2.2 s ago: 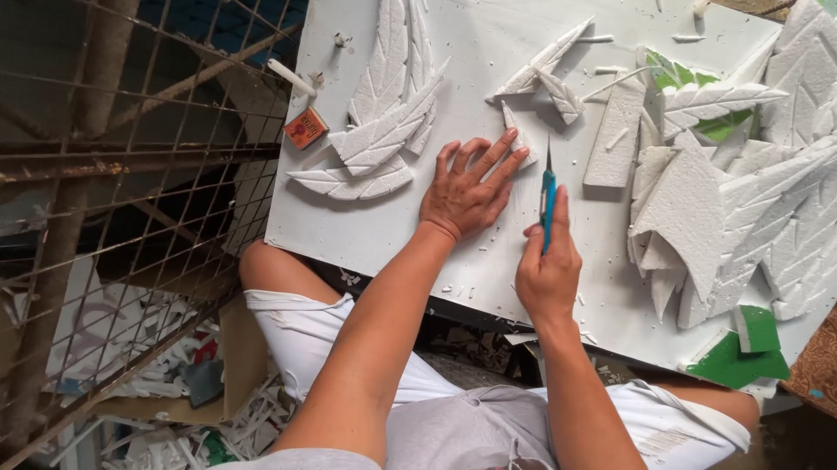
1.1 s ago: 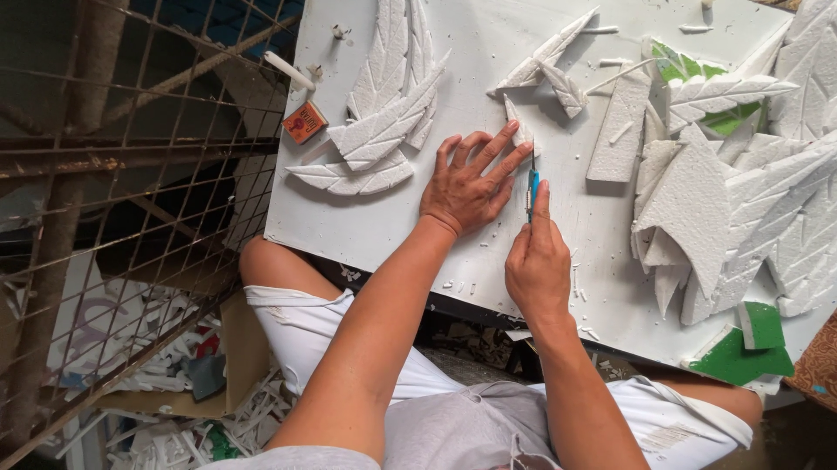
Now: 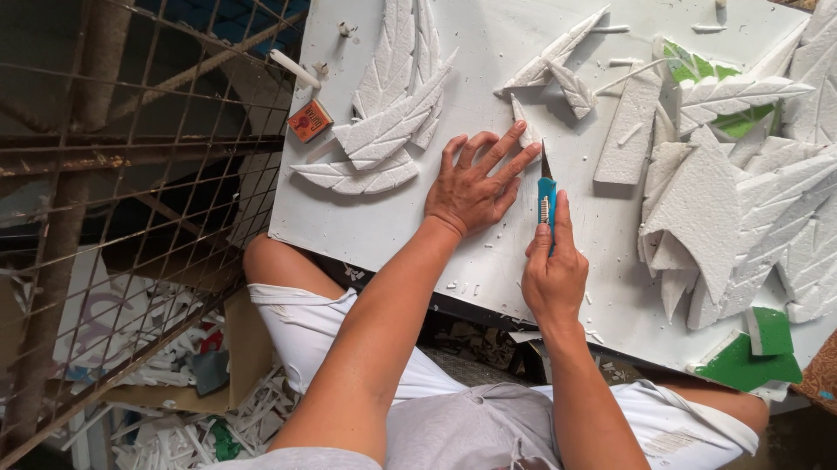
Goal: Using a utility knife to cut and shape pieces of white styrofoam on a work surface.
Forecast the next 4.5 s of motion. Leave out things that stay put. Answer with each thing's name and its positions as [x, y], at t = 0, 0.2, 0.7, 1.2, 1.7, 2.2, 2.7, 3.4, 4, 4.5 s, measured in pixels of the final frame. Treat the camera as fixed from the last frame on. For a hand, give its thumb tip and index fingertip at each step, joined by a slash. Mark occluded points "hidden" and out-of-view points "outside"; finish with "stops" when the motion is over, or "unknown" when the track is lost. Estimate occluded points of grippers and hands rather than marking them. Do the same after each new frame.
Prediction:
blue utility knife: [547, 201] [546, 200] [544, 196] [572, 201] [548, 125] [553, 126] [576, 124] [573, 138] [547, 180] [528, 196]
small carved styrofoam leaf: [527, 128] [527, 128] [526, 129] [529, 132] [527, 128] [524, 154] [518, 137] [516, 134] stops
left hand: [513, 179]/[540, 146] [513, 179]/[540, 146] [513, 178]/[538, 144] [513, 181]/[529, 144] [514, 181]/[524, 145] [513, 178]/[526, 130] [495, 174]/[506, 142] [491, 172]/[505, 156] [499, 168]/[511, 151] [499, 171]/[513, 150]
right hand: [546, 227]/[561, 192] [546, 227]/[560, 193] [547, 222]/[554, 189] [552, 222]/[576, 193] [524, 155]/[553, 125] [536, 161]/[557, 123] [552, 153]/[581, 122] [562, 166]/[576, 136] [544, 205]/[561, 165] [529, 228]/[538, 190]

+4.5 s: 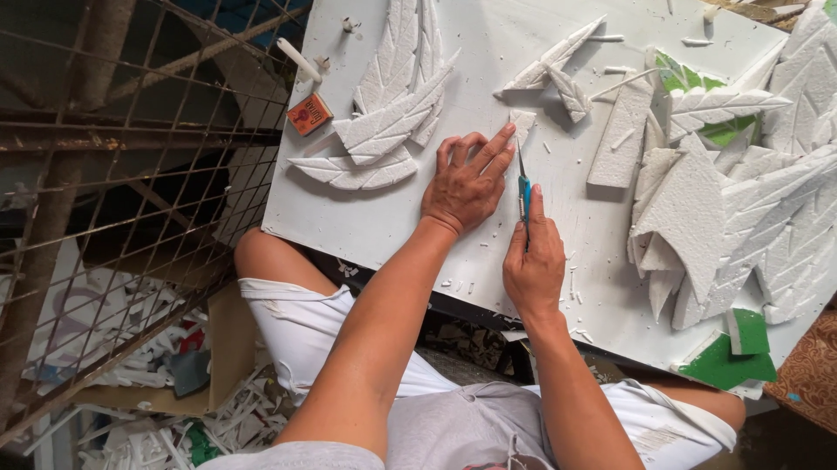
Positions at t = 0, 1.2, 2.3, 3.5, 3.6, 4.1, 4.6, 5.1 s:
blue utility knife: [524, 195] [523, 191] [530, 192] [530, 201] [529, 200] [544, 197] [532, 201] [554, 188]
right hand: [525, 226]/[535, 189] [525, 227]/[534, 188] [531, 217]/[542, 182] [530, 226]/[542, 192] [529, 224]/[541, 191] [541, 222]/[553, 183] [532, 222]/[541, 188] [548, 211]/[567, 177]

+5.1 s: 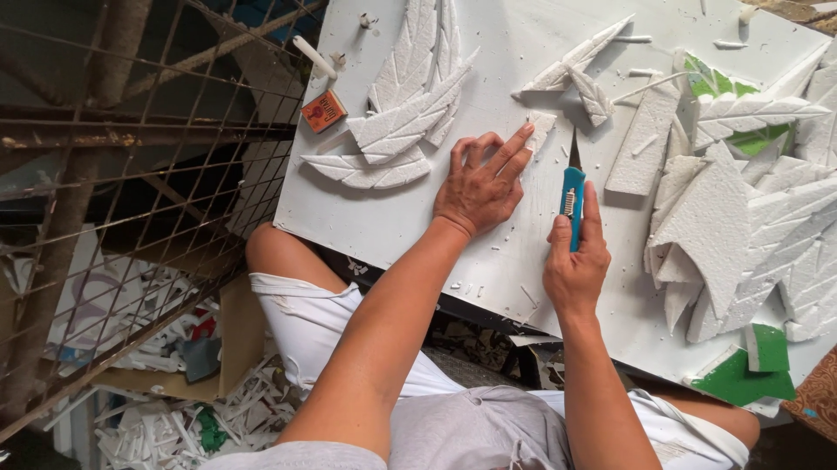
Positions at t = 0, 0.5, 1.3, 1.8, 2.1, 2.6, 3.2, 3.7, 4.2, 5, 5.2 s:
blue utility knife: [572, 195] [566, 141] [555, 182] [550, 182] [548, 178] [547, 176] [558, 182] [554, 182] [554, 177] [572, 180] [581, 119]
left hand: [512, 177]/[528, 150] [513, 181]/[537, 140] [531, 187]/[541, 136] [532, 186]/[542, 136] [532, 183]/[543, 135] [529, 183]/[543, 135] [527, 185]/[544, 136] [529, 184]/[546, 137] [528, 184]/[545, 137] [525, 186]/[539, 139] [526, 185]/[532, 143]
right hand: [564, 219]/[586, 184] [559, 165]/[563, 140] [557, 206]/[564, 166] [554, 210]/[561, 171] [548, 210]/[558, 171] [550, 206]/[555, 168] [558, 207]/[571, 170] [555, 204]/[565, 167] [554, 202]/[564, 164] [551, 199]/[585, 160] [558, 141]/[590, 115]

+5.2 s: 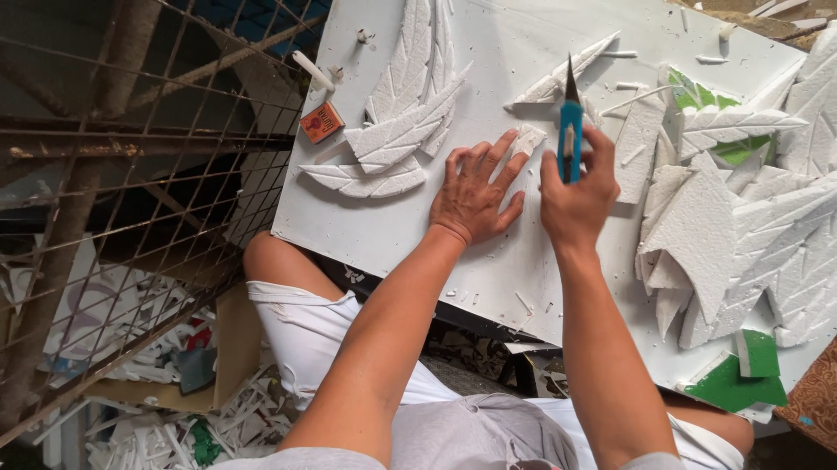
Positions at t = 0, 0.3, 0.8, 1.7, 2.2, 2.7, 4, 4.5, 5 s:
blue utility knife: [570, 129] [564, 167] [544, 141] [611, 179] [607, 204] [606, 208] [691, 268] outside [596, 211]
small carved styrofoam leaf: [526, 142] [524, 144] [524, 161] [589, 96] stops
plain fin-shaped styrofoam piece: [696, 228] [696, 228] [696, 228] [696, 228] [696, 228] [696, 228] [674, 230] [787, 226] [528, 225]
left hand: [519, 193]/[525, 153] [520, 194]/[524, 155] [505, 185]/[512, 176] [513, 185]/[524, 150] [518, 183]/[552, 143] [500, 266]/[533, 241] [500, 221]/[518, 179] [501, 221]/[519, 175] [497, 223]/[501, 165]
right hand: [549, 151]/[579, 125] [550, 186]/[569, 162] [538, 166]/[555, 144] [581, 190]/[611, 187] [577, 223]/[577, 237] [579, 225]/[574, 240] [664, 276]/[688, 296] [751, 270]/outside [560, 221]/[595, 232]

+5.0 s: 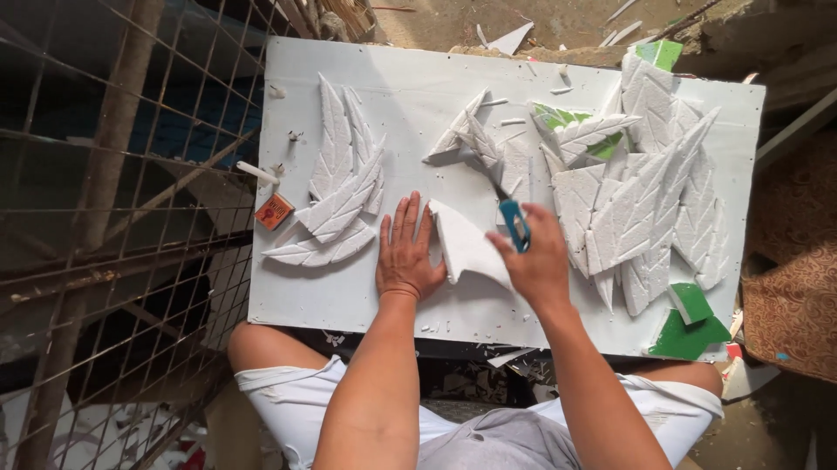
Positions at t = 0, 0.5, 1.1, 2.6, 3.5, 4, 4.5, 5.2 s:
blue utility knife: [513, 219] [564, 204] [491, 246] [530, 198] [496, 226] [502, 229] [516, 229] [486, 240]
plain fin-shaped styrofoam piece: [468, 247] [469, 248] [461, 240] [456, 212] stops
rectangular styrofoam block: [515, 174] [575, 177] [605, 205] stops
left hand: [444, 254]/[432, 204] [444, 254]/[430, 203] [439, 243]/[426, 199] [451, 240]/[435, 202] [444, 238]/[433, 200] stops
right hand: [488, 235]/[519, 237] [540, 229]/[563, 237] [479, 262]/[501, 266] [500, 217]/[514, 210] [482, 242]/[501, 235] [490, 251]/[508, 242] [492, 252]/[512, 241] [488, 262]/[489, 229]

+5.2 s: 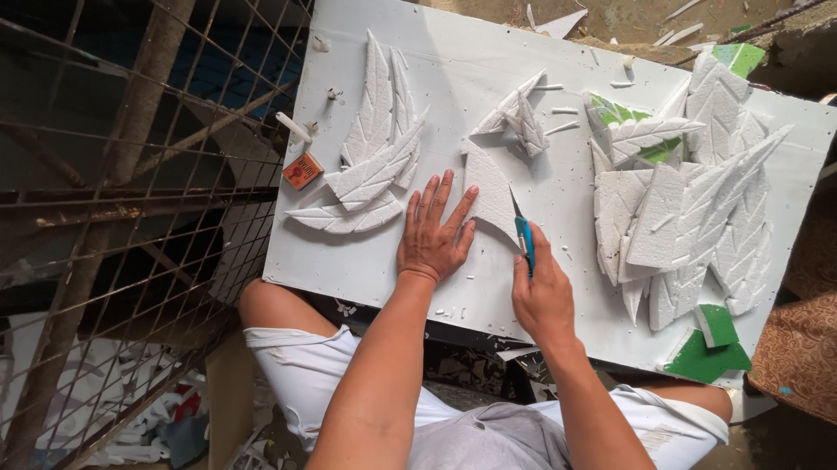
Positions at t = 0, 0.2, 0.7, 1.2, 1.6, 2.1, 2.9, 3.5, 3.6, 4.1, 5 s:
blue utility knife: [523, 235] [522, 227] [572, 217] [543, 233] [521, 220] [557, 232] [552, 166] [517, 218] [514, 220] [540, 215] [500, 207]
plain fin-shaped styrofoam piece: [490, 195] [491, 191] [494, 191] [494, 189] [491, 187] [494, 191] [517, 229] [491, 238] [491, 237] [505, 227] [500, 221]
left hand: [472, 223]/[479, 189] [473, 224]/[478, 188] [474, 226]/[475, 187] [473, 226]/[474, 186] [473, 225]/[475, 186] [478, 227]/[475, 187] [474, 229]/[465, 200] [475, 225]/[470, 202] [475, 225]/[468, 204] [483, 229]/[487, 195] [486, 230]/[487, 194]
right hand: [522, 258]/[528, 223] [519, 246]/[528, 212] [568, 241]/[583, 203] [545, 256]/[550, 221] [528, 244]/[527, 210] [527, 252]/[551, 240] [563, 193]/[552, 165] [503, 236]/[516, 227] [504, 234]/[513, 226] [531, 237]/[529, 229] [503, 239]/[510, 198]

